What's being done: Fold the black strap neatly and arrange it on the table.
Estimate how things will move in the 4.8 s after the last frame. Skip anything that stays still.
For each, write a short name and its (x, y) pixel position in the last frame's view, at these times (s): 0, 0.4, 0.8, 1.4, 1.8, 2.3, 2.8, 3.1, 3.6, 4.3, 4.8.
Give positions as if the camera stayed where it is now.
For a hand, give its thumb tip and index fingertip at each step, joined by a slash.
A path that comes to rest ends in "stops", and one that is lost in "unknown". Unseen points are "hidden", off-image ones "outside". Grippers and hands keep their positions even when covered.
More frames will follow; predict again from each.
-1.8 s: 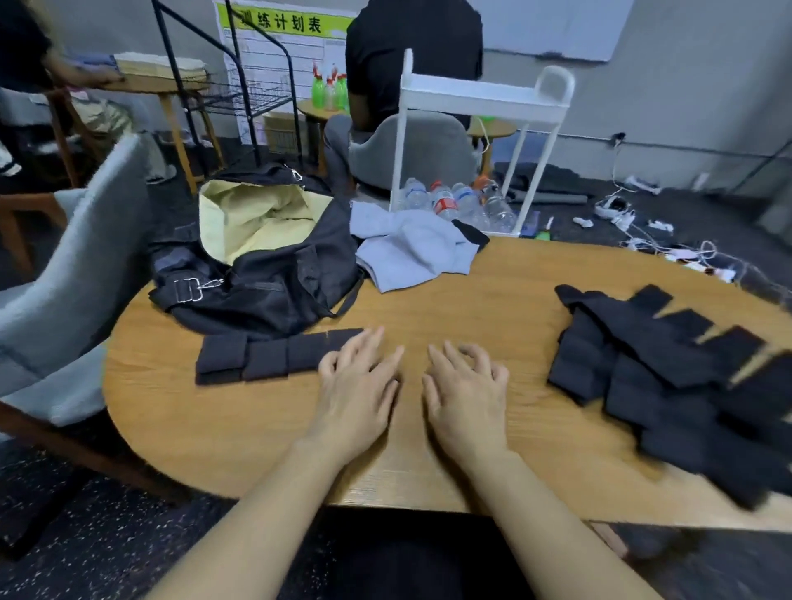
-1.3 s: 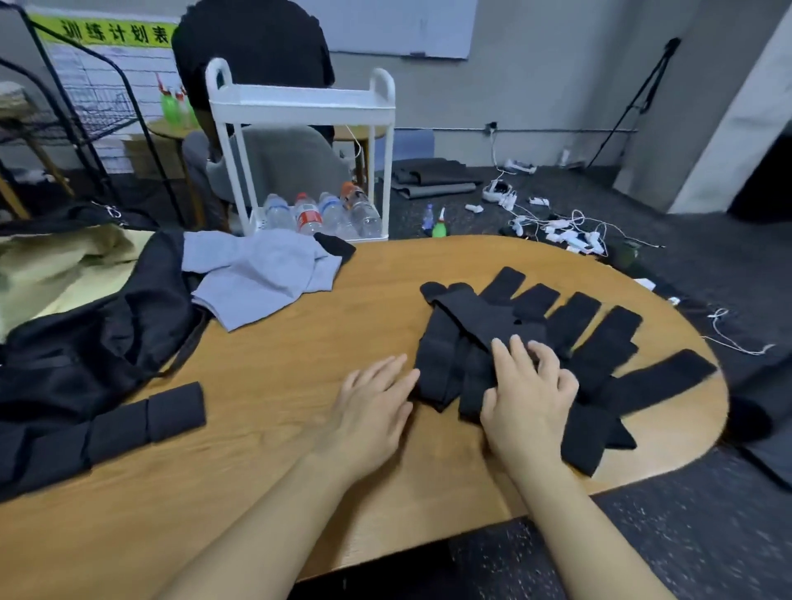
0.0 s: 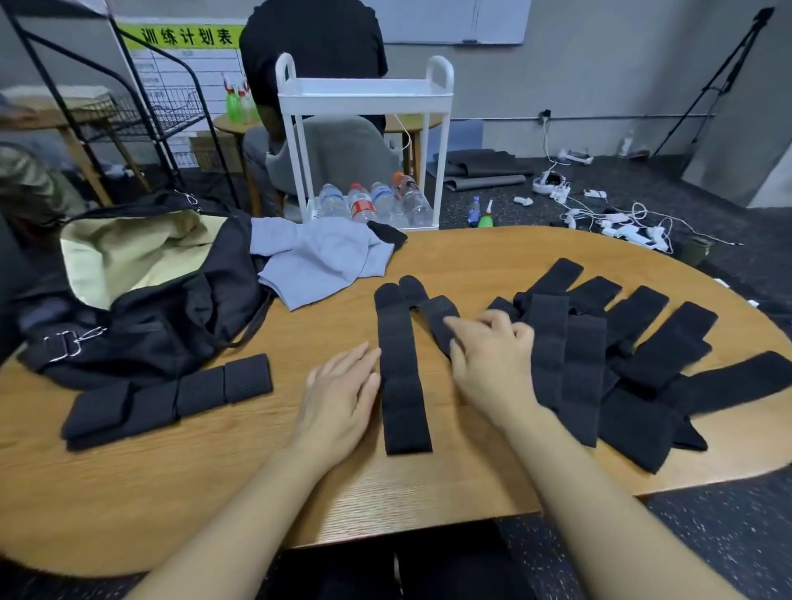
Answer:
black strap: (400, 371) (398, 356) (379, 379) (364, 396) (363, 401) (368, 388) (367, 387) (369, 382) (369, 373) (369, 370) (371, 392)
black strap: (448, 328) (436, 325) (460, 343) (459, 333) (469, 343) stops
left hand: (376, 372)/(379, 346) (407, 412)/(415, 362) (385, 443)/(394, 394) (368, 461)/(383, 402) (355, 479)/(365, 450) (360, 466)/(369, 439) (338, 475)/(360, 420) (353, 451)/(360, 404) (357, 410)/(352, 384) (355, 415)/(364, 389) (363, 440)/(370, 410)
right hand: (457, 337)/(448, 330) (432, 333)/(421, 307) (440, 331)/(447, 321) (428, 328)/(438, 325) (363, 430)/(350, 412) (375, 355)/(365, 338) (408, 380)/(379, 350) (392, 450)/(377, 396) (380, 406)/(387, 373) (386, 416)/(383, 398) (400, 455)/(390, 423)

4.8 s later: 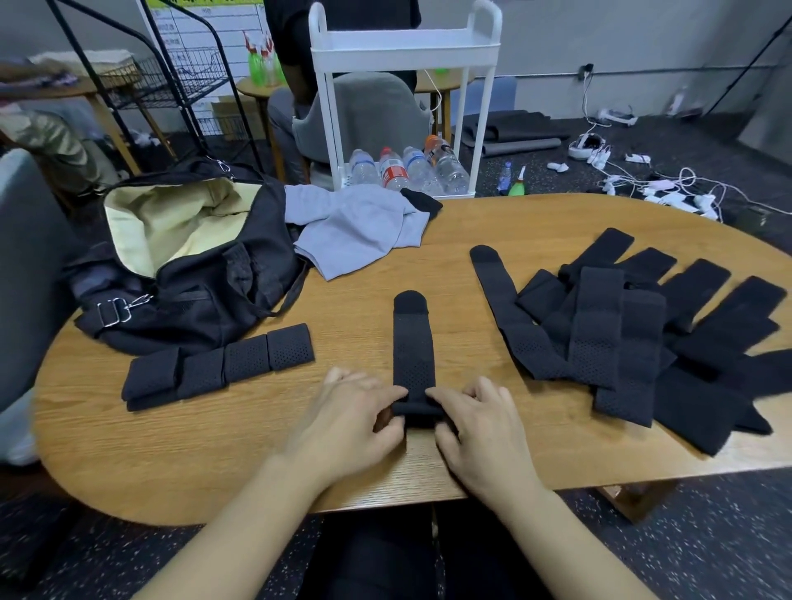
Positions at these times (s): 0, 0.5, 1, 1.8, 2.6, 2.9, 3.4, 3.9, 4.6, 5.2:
black strap: (415, 365) (413, 348) (415, 344) (419, 363) (414, 350) (417, 348) (416, 349) (422, 371) (422, 350) (422, 348)
left hand: (409, 412)/(412, 382) (395, 373)/(390, 367) (398, 362)/(398, 339) (407, 394)/(413, 366) (400, 360)/(395, 349) (405, 368)/(402, 340) (416, 377)/(413, 340) (401, 392)/(416, 357) (409, 341)/(404, 349) (402, 349)/(405, 327)
right hand: (443, 427)/(433, 396) (428, 368)/(431, 371) (428, 384)/(429, 363) (437, 400)/(421, 375) (429, 358)/(439, 339) (427, 364)/(435, 349) (426, 371)/(426, 359) (429, 411)/(430, 375) (446, 338)/(445, 338) (429, 355)/(437, 329)

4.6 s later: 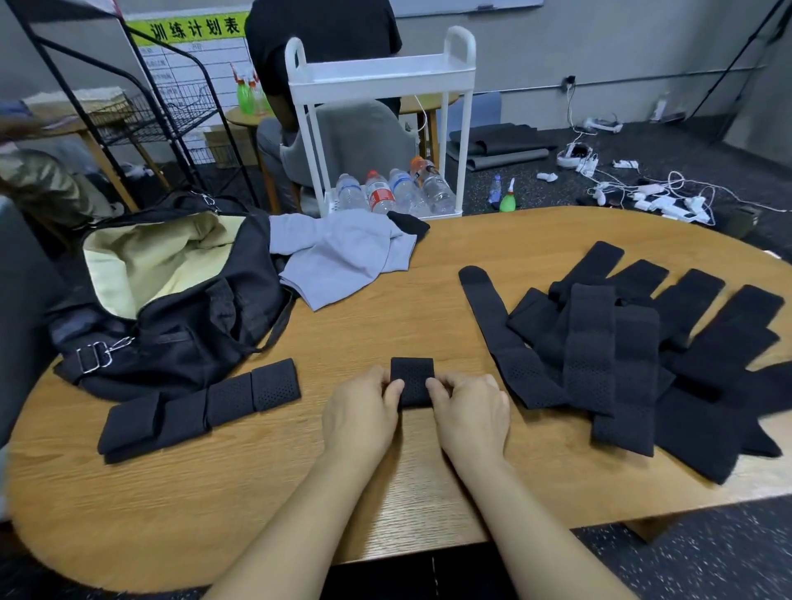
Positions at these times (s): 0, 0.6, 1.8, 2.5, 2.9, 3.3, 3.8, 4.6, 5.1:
black strap: (412, 381) (411, 380) (191, 393) (184, 405) (174, 406) stops
black strap: (504, 341) (504, 341) (504, 341) (504, 341) (504, 341) (498, 342) (477, 353) (433, 384) (434, 381)
left hand: (398, 373)/(393, 381) (390, 383)/(392, 359) (174, 424)/(189, 397) (148, 432)/(171, 399) (297, 411)/(309, 391) (495, 385)/(492, 352) (504, 384)/(498, 354) (426, 455)/(430, 427) (429, 453)/(432, 426)
right hand: (435, 369)/(435, 367) (418, 388)/(426, 359) (192, 416)/(201, 393) (195, 426)/(205, 403) (342, 391)/(347, 369) (549, 385)/(543, 351) (550, 407)/(549, 385) (452, 406)/(422, 383) (449, 355)/(421, 331)

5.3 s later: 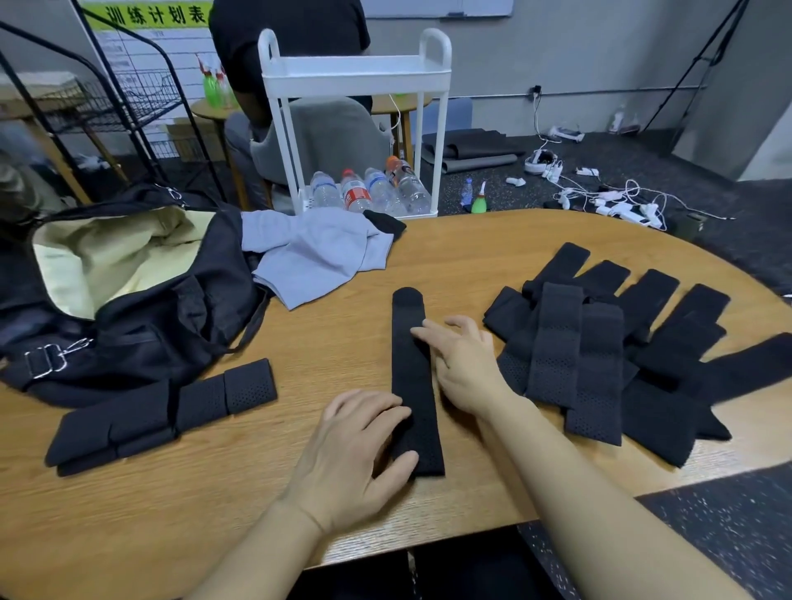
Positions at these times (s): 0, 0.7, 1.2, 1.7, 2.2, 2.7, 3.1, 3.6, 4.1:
black strap: (415, 377) (410, 363) (409, 361) (409, 374) (401, 375) (396, 370) (393, 366) (397, 378) (396, 370)
left hand: (415, 451)/(411, 417) (402, 404)/(389, 356) (400, 402)/(402, 389) (419, 434)/(407, 391) (395, 416)/(392, 388) (394, 400)/(382, 365) (394, 401)/(394, 382) (386, 423)/(394, 385) (378, 398)/(385, 389)
right hand: (444, 350)/(411, 325) (424, 393)/(427, 375) (426, 403)/(429, 380) (428, 427)/(425, 410) (423, 410)/(425, 410) (417, 399)/(425, 391) (420, 395)/(417, 392) (424, 434)/(415, 410) (411, 394)/(421, 402)

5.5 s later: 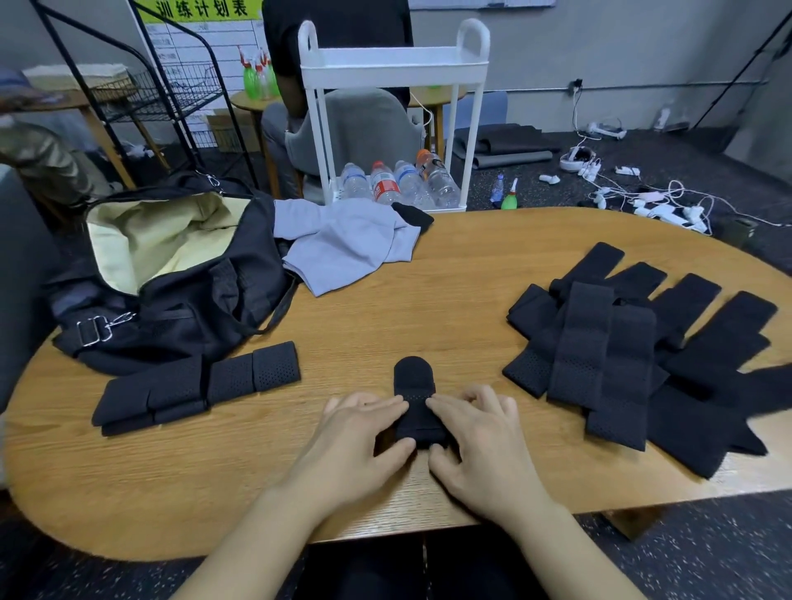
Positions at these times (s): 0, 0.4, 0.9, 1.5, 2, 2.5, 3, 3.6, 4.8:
black strap: (417, 402) (412, 380) (409, 373) (409, 375) (369, 407) (230, 358) (230, 368) stops
black strap: (582, 344) (582, 344) (582, 344) (582, 344) (582, 344) (582, 344) (582, 344) (582, 344) (453, 352)
left hand: (417, 435)/(416, 389) (398, 390)/(401, 375) (398, 366)/(393, 361) (396, 374)/(399, 350) (360, 418)/(367, 379) (215, 385)/(227, 365) (205, 397)/(222, 376) (383, 392)/(390, 375) (399, 379)/(399, 355)
right hand: (435, 445)/(428, 412) (427, 389)/(436, 394) (424, 374)/(438, 369) (421, 381)/(424, 370) (374, 429)/(378, 403) (231, 377)/(237, 361) (240, 388)/(244, 369) (455, 373)/(458, 349) (465, 450)/(456, 412)

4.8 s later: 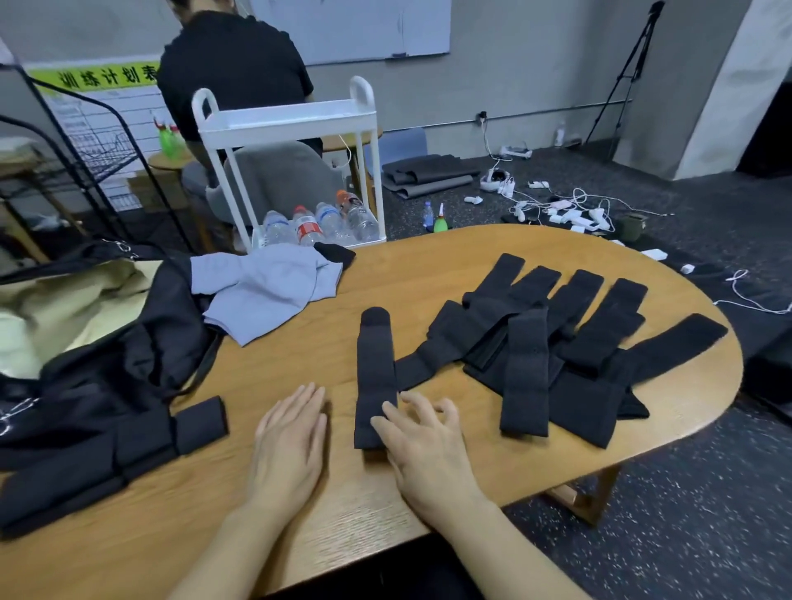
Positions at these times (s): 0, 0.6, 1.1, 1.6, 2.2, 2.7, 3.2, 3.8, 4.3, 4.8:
black strap: (376, 377) (364, 395) (331, 416) (324, 420) (324, 410) (317, 415) (318, 399) (320, 394) (320, 393) (322, 403)
black strap: (455, 336) (441, 345) (430, 354) stops
left hand: (321, 414)/(324, 390) (360, 445)/(371, 413) (332, 465)/(340, 445) (322, 490)/(329, 468) (321, 481)/(326, 456) (301, 512)/(318, 441) (314, 448)/(296, 400) (315, 444)/(316, 433) (310, 448)/(320, 425) (326, 459)/(328, 416)
right hand: (399, 470)/(383, 435) (391, 372)/(394, 374) (407, 422)/(405, 424) (343, 451)/(328, 447) (332, 376)/(310, 359) (370, 422)/(323, 398) (340, 441)/(339, 409) (342, 428)/(344, 404) (349, 434)/(339, 421) (357, 468)/(348, 446)

